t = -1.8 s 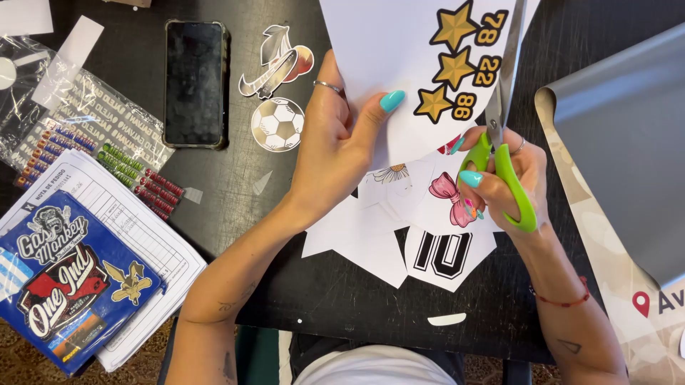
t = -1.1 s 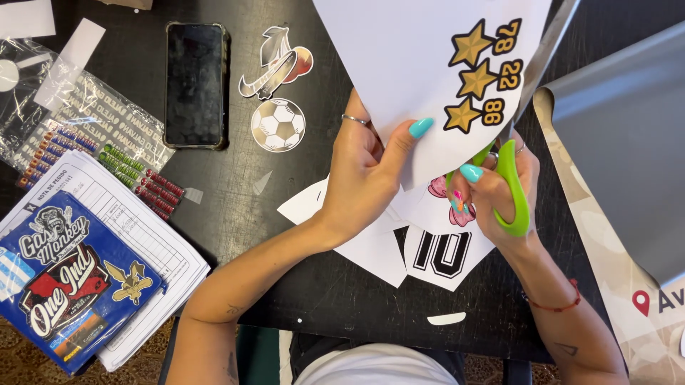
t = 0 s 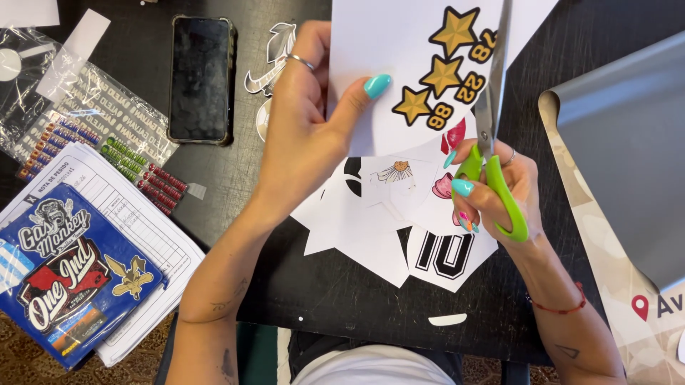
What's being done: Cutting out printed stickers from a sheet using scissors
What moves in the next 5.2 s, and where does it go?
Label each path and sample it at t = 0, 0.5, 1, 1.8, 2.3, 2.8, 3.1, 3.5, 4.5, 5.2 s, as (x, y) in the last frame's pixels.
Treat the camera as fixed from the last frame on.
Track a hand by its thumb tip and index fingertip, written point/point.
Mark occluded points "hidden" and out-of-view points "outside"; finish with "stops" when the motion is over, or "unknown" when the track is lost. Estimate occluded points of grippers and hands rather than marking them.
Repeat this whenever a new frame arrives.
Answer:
green-handled scissors: (485, 147) (460, 162) (446, 178) (451, 168) (470, 156) (536, 181) (543, 186) (542, 184) (539, 179) (524, 155)
white sheet with three gold stars sticker: (423, 64) (390, 67) (370, 79) (400, 87) (417, 81) (484, 88) (479, 93) (478, 95) (479, 87) (467, 76)
left hand: (381, 76)/(363, 51) (343, 66)/(333, 10) (316, 79)/(311, 10) (346, 86)/(345, 24) (366, 72)/(372, 26) (429, 132)/(439, 103) (434, 139)/(438, 123) (434, 138)/(436, 127) (437, 130)/(444, 110) (412, 107)/(405, 115)
right hand: (456, 183)/(456, 166) (439, 196)/(439, 187) (446, 222)/(432, 197) (434, 218)/(421, 184) (447, 202)/(442, 176) (496, 187)/(474, 141) (493, 179)/(478, 138) (476, 143)/(470, 123) (494, 172)/(490, 168) (479, 169)/(479, 165)

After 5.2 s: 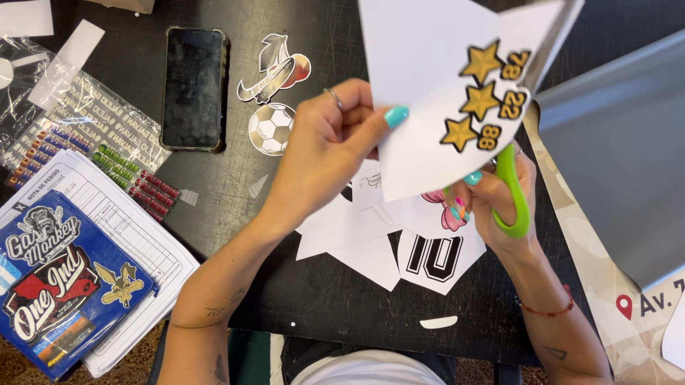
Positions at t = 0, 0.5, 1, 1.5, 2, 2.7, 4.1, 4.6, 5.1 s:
green-handled scissors: (506, 160) (519, 165) (510, 150) (478, 150) (436, 165) (426, 176) (426, 179) (408, 203) (405, 198)
white sheet with three gold stars sticker: (449, 86) (463, 89) (453, 86) (407, 77) (345, 88) (337, 105) (339, 114) (335, 119) (331, 125)
left hand: (399, 115)/(393, 123) (412, 127)/(397, 144) (396, 111)/(399, 111) (338, 65)/(332, 33) (282, 48)/(279, 53) (259, 66)/(213, 98) (296, 72)/(249, 103) unknown
right hand: (465, 174)/(465, 170) (480, 176)/(483, 179) (471, 172)/(471, 165) (448, 187)/(446, 173) (423, 206)/(418, 194) (410, 219)/(403, 194) (411, 221)/(406, 205) (406, 240)/(393, 222) (396, 236)/(387, 218)

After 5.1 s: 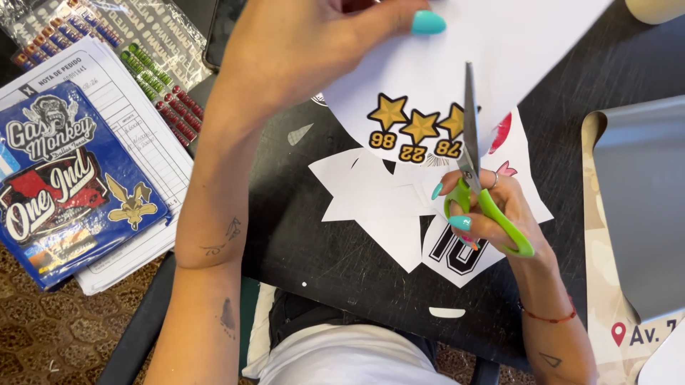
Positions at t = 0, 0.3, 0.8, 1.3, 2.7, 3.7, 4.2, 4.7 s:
green-handled scissors: (471, 179) (483, 174) (517, 162) (573, 169) (574, 173) (470, 172) (456, 179) (533, 150)
white sheet with three gold stars sticker: (444, 73) (456, 67) (498, 55) (559, 73) (562, 78) (437, 54) (487, 36) (568, 7)
left hand: (427, 10)/(363, 20) outside/(383, 18) outside/(437, 19) (495, 77)/(471, 73) (497, 81)/(482, 77) outside/(339, 9) unknown
right hand: (450, 215)/(442, 195) (461, 216)/(453, 192) (485, 203)/(480, 179) (524, 178)/(520, 141) (529, 172)/(519, 150) (455, 212)/(447, 193) (445, 221)/(435, 199) (491, 185)/(490, 169)

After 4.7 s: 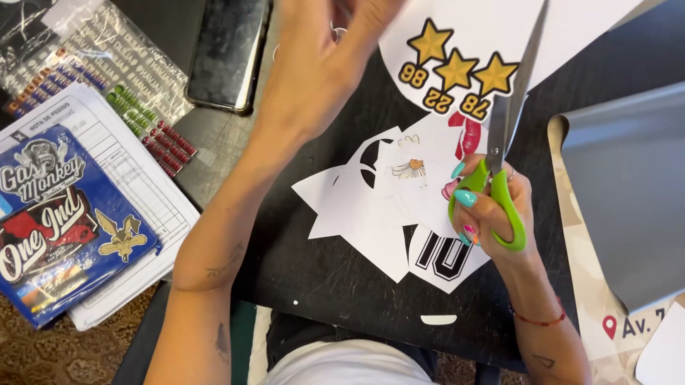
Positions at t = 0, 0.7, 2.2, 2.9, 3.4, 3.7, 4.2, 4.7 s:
green-handled scissors: (495, 158) (505, 149) (524, 152) (524, 146) (513, 147) (484, 161) (468, 166) (472, 165)
white sheet with three gold stars sticker: (487, 37) (515, 54) (512, 68) (524, 51) (533, 52) (522, 67) (509, 73) (514, 79)
left hand: (413, 1)/(384, 50) (461, 86)/(405, 113) (486, 125)/(455, 156) (476, 101)/(462, 127) (461, 58)/(425, 94) (446, 33)/(430, 62) (441, 26)/(433, 46) (451, 47)/(437, 72)
right hand: (460, 193)/(459, 177) (472, 185)/(464, 154) (487, 172)/(486, 146) (493, 176)/(485, 153) (478, 187)/(473, 165) (458, 200)/(452, 181) (446, 204)/(438, 188) (445, 207)/(436, 175)

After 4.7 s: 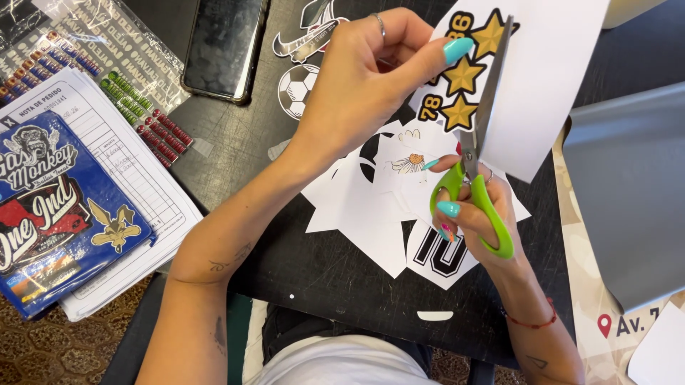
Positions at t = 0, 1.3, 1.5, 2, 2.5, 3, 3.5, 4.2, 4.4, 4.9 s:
green-handled scissors: (471, 163) (498, 149) (485, 156) (487, 157) (492, 152) (496, 153) (481, 162) (472, 162) (470, 160) (489, 161)
white sheet with three gold stars sticker: (516, 75) (527, 66) (519, 68) (544, 62) (561, 62) (568, 67) (554, 99) (525, 104) (520, 109) (544, 69)
left hand: (452, 42)/(437, 67) (462, 69)/(423, 87) (452, 51)/(422, 77) (460, 50)/(446, 71) (467, 96)/(432, 123) (473, 95)/(422, 117) (463, 81)/(408, 101) (464, 78)/(410, 102) (467, 86)/(411, 105) (472, 124)/(445, 140)
right hand: (444, 205)/(434, 172) (464, 192)/(461, 170) (456, 198)/(452, 179) (453, 196)/(450, 176) (468, 194)/(450, 154) (471, 203)/(455, 165) (462, 211)/(446, 179) (449, 207)/(438, 180) (450, 207)/(436, 174) (464, 207)/(453, 175)

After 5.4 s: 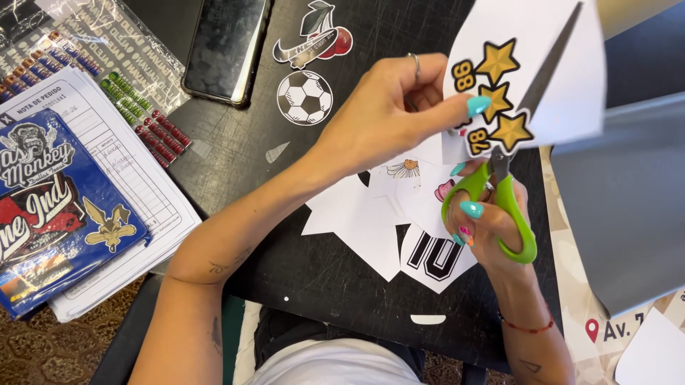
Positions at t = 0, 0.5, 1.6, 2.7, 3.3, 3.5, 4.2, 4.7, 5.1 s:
green-handled scissors: (499, 164) (502, 161) (477, 169) (491, 163) (492, 165) (490, 169) (480, 183) (490, 187) (504, 178)
white sheet with three gold stars sticker: (524, 73) (533, 72) (519, 86) (523, 76) (520, 72) (512, 72) (506, 92) (527, 85) (536, 74)
left hand: (475, 101)/(462, 114) (473, 103)/(447, 121) (453, 73)/(432, 96) (470, 104)/(444, 123) (461, 101)/(438, 116) (457, 100)/(429, 115) (453, 93)/(425, 107) (477, 115)/(483, 110) (473, 115)/(458, 123)
right hand: (468, 207)/(459, 177) (470, 201)/(463, 174) (450, 205)/(445, 197) (457, 192)/(453, 169) (459, 196)/(455, 173) (461, 199)/(470, 196) (454, 207)/(452, 203) (461, 209)/(453, 173) (471, 203)/(465, 174)

